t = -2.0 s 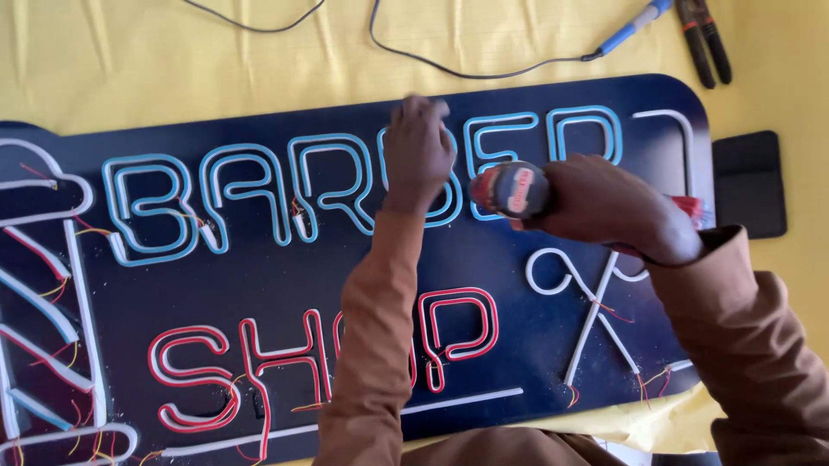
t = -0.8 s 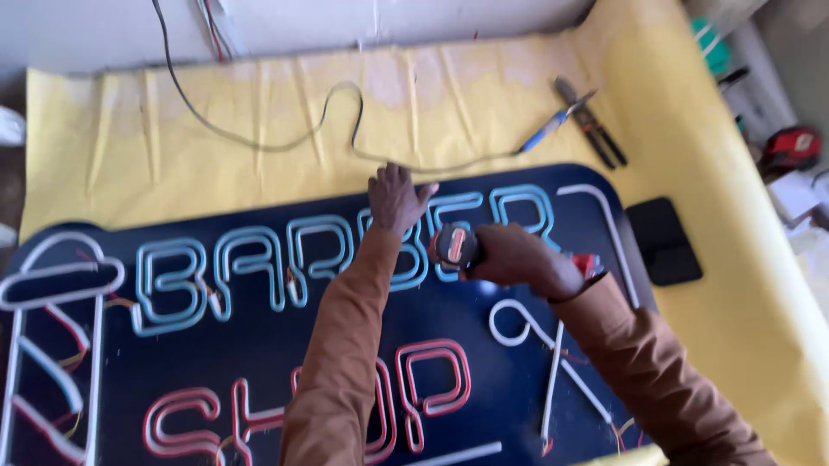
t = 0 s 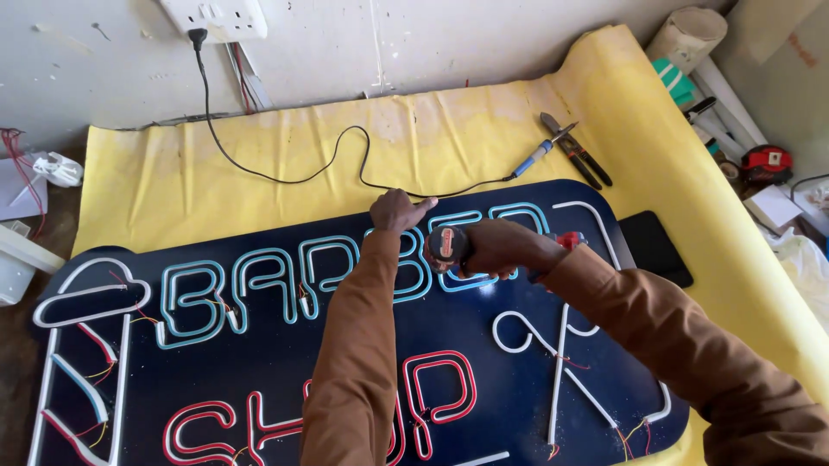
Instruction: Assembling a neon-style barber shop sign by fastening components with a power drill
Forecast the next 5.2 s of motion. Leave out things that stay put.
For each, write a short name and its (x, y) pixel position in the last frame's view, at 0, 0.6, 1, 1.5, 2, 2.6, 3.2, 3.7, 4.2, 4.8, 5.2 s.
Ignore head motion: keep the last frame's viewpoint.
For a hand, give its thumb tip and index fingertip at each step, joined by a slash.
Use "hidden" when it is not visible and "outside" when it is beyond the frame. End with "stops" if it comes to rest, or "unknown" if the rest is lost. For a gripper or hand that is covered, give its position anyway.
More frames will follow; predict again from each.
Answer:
red cordless power drill: (462, 247) (465, 260) (465, 259) (466, 250) (487, 237) (519, 260) (589, 270) (612, 281) (606, 247) (553, 246) (546, 251)
left hand: (435, 200)/(403, 203) (434, 198)/(403, 203) (435, 198)/(403, 202) (435, 197)/(402, 201) (432, 202)/(400, 205) (435, 191)/(406, 207) (416, 175)/(407, 169) (499, 263)/(486, 259) (502, 259)/(505, 250) (504, 284)/(506, 258) (500, 283)/(510, 254)
right hand: (456, 275)/(482, 278) (462, 281)/(486, 283) (455, 282)/(483, 283) (465, 278)/(490, 280) (479, 266)/(501, 261) (520, 290)/(508, 254) (580, 295)/(570, 266) (582, 300)/(587, 304) (591, 267)/(579, 246) (550, 268)/(553, 260) (547, 274)/(555, 260)

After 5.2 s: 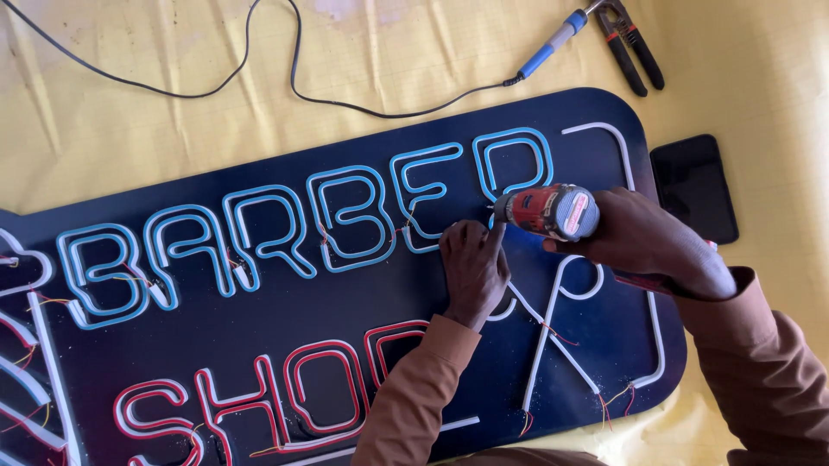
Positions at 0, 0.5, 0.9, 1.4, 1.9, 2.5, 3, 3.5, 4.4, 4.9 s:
red cordless power drill: (554, 215) (543, 210) (540, 211) (546, 218) (539, 225) (548, 213) (534, 200) (539, 206) (567, 216) (550, 227)
left hand: (490, 243)/(505, 211) (454, 158)/(463, 148) (471, 144)/(450, 111) (469, 134)/(442, 114) (476, 136)/(443, 117) (474, 93)/(442, 101) (480, 91)/(445, 97) (482, 94)/(446, 102) stops
right hand: (551, 252)/(565, 226) (534, 248)/(566, 224) (529, 246)/(561, 229) (535, 249)/(559, 232) (531, 253)/(551, 235) (543, 248)/(572, 232) (530, 239)/(579, 246) (538, 248)/(581, 258) (556, 259)/(595, 260) (533, 262)/(563, 232)

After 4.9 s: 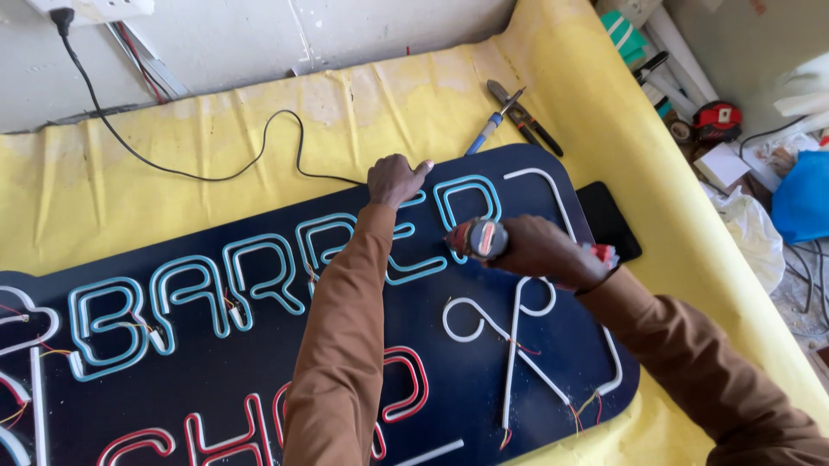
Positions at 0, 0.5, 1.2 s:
red cordless power drill: (486, 241) (488, 242) (647, 340)
dark blue neon barber shop sign: (285, 339) (288, 341) (306, 346)
left hand: (430, 162)/(406, 176) (431, 162)/(408, 177) (391, 251)/(389, 254)
right hand: (476, 266)/(498, 246) (479, 270)/(498, 251) (617, 352)/(618, 337)

